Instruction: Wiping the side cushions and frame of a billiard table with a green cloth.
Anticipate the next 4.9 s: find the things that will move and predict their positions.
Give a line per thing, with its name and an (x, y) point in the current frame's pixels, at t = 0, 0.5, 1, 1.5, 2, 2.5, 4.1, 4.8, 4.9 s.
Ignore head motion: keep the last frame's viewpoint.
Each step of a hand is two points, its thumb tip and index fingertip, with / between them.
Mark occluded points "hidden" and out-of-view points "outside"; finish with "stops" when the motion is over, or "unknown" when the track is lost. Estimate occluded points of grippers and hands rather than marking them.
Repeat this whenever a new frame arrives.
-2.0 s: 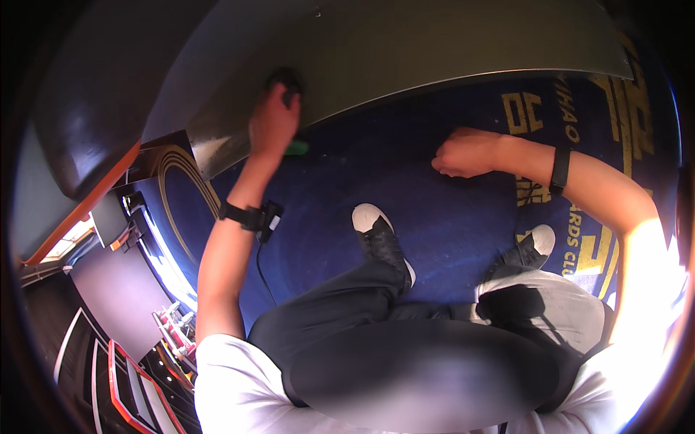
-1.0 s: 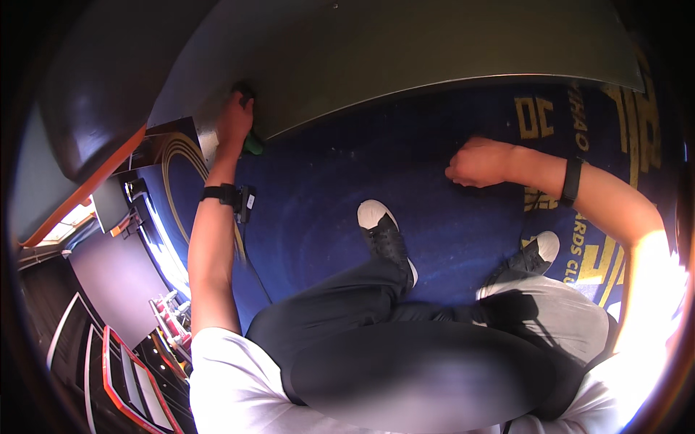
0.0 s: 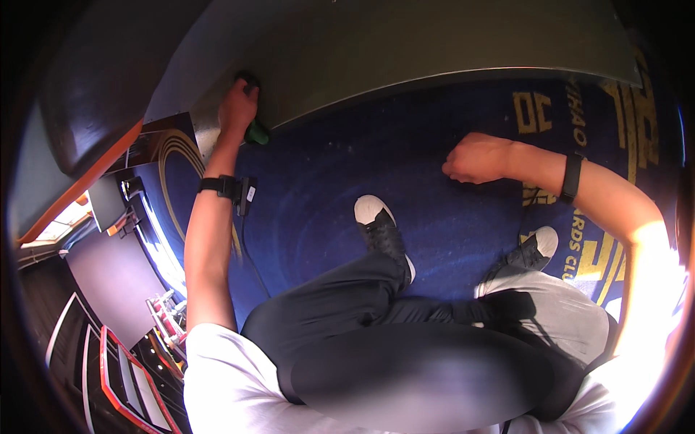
green and dark grey cloth: (254, 106) (249, 113) (262, 111) (276, 111) (255, 121) (273, 107) (246, 135) (263, 134) (255, 139)
left hand: (259, 89)/(249, 85) (252, 90)/(241, 85) (273, 94)/(261, 90) (284, 100)/(272, 93) (256, 95)/(245, 91) (280, 98)/(267, 92) (257, 113)/(252, 104) (267, 112)/(263, 101) (265, 111)/(262, 102)

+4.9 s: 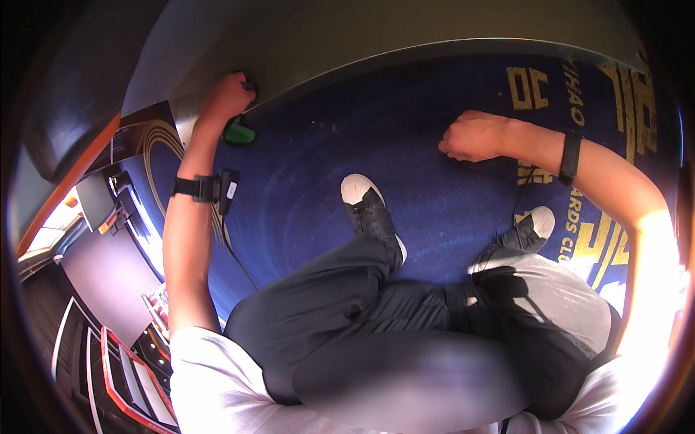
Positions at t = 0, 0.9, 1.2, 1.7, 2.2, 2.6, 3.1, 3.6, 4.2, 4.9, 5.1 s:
green and dark grey cloth: (241, 119) (375, 21) (387, 19) (393, 20) (374, 1) (338, 19) (312, 1) (434, 23) outside (430, 19) outside
left hand: (250, 91)/(248, 81) (385, 44)/(377, 34) (394, 47)/(386, 36) (396, 28)/(387, 20) (392, 15)/(382, 6) (356, 4)/outside (325, 1)/outside (436, 27)/(424, 14) (413, 125)/(418, 85) (408, 184)/(413, 179) (395, 174)/(400, 168)
right hand: (458, 157)/(461, 151) (453, 161)/(457, 154) (452, 161)/(456, 155) (455, 164)/(459, 157) (452, 162)/(454, 156) (456, 165)/(459, 159) (460, 157)/(462, 151) (419, 103)/(415, 95) outside (450, 38)/(440, 9) outside

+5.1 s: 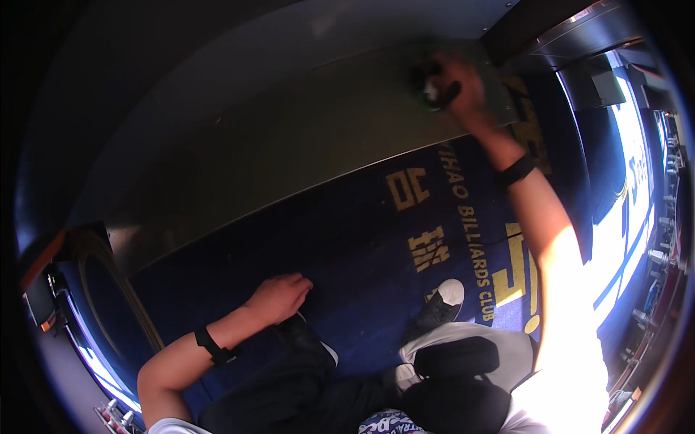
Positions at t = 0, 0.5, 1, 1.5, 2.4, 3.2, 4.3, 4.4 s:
green and dark grey cloth: (432, 85) (366, 118) (399, 82) (439, 74) (459, 59) hidden (422, 56) (424, 50)
left hand: (305, 294)/(309, 288) (308, 293)/(311, 288) (318, 294)/(322, 290) (315, 302)/(318, 299) (316, 308)/(316, 300) (317, 298)/(316, 288) (313, 289)/(315, 282) (311, 289)/(313, 282)
right hand: (434, 80)/(435, 57) (364, 120)/(371, 98) (414, 60)/(427, 52) (425, 73)/(433, 60) (458, 59)/(464, 54) (371, 95)/(364, 81) (431, 53)/(431, 40) (425, 55)/(427, 39)

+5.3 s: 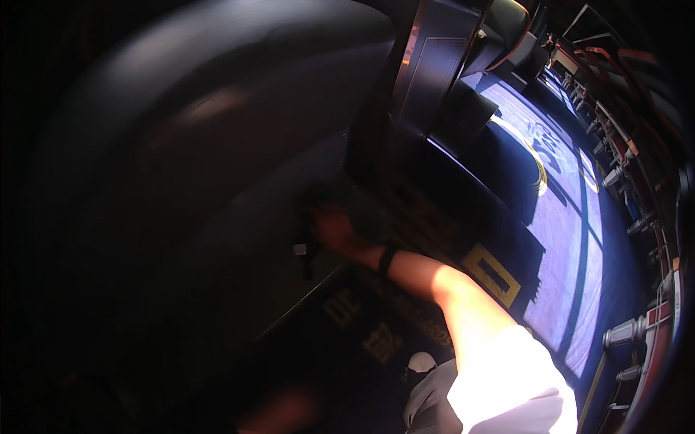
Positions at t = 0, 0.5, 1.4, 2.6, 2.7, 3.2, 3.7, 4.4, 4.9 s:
green and dark grey cloth: (309, 222) (287, 231) (444, 61) (395, 63) (407, 46) outside (466, 21) outside (419, 86)
left hand: (309, 407)/(304, 401) (277, 382)/(275, 379) (105, 127)/(97, 133) (106, 129)/(104, 130) (109, 125)/(107, 128) (111, 127)/(110, 129) (117, 131)/(116, 133) (119, 132)/(119, 131) (121, 125)/(118, 125)
right hand: (311, 229)/(308, 211) (290, 243)/(284, 218) (445, 55)/(447, 56) (394, 63)/(409, 48) (405, 54)/(418, 38) (416, 7)/outside (449, 11)/(457, 6) (420, 8)/outside (414, 72)/(414, 59)

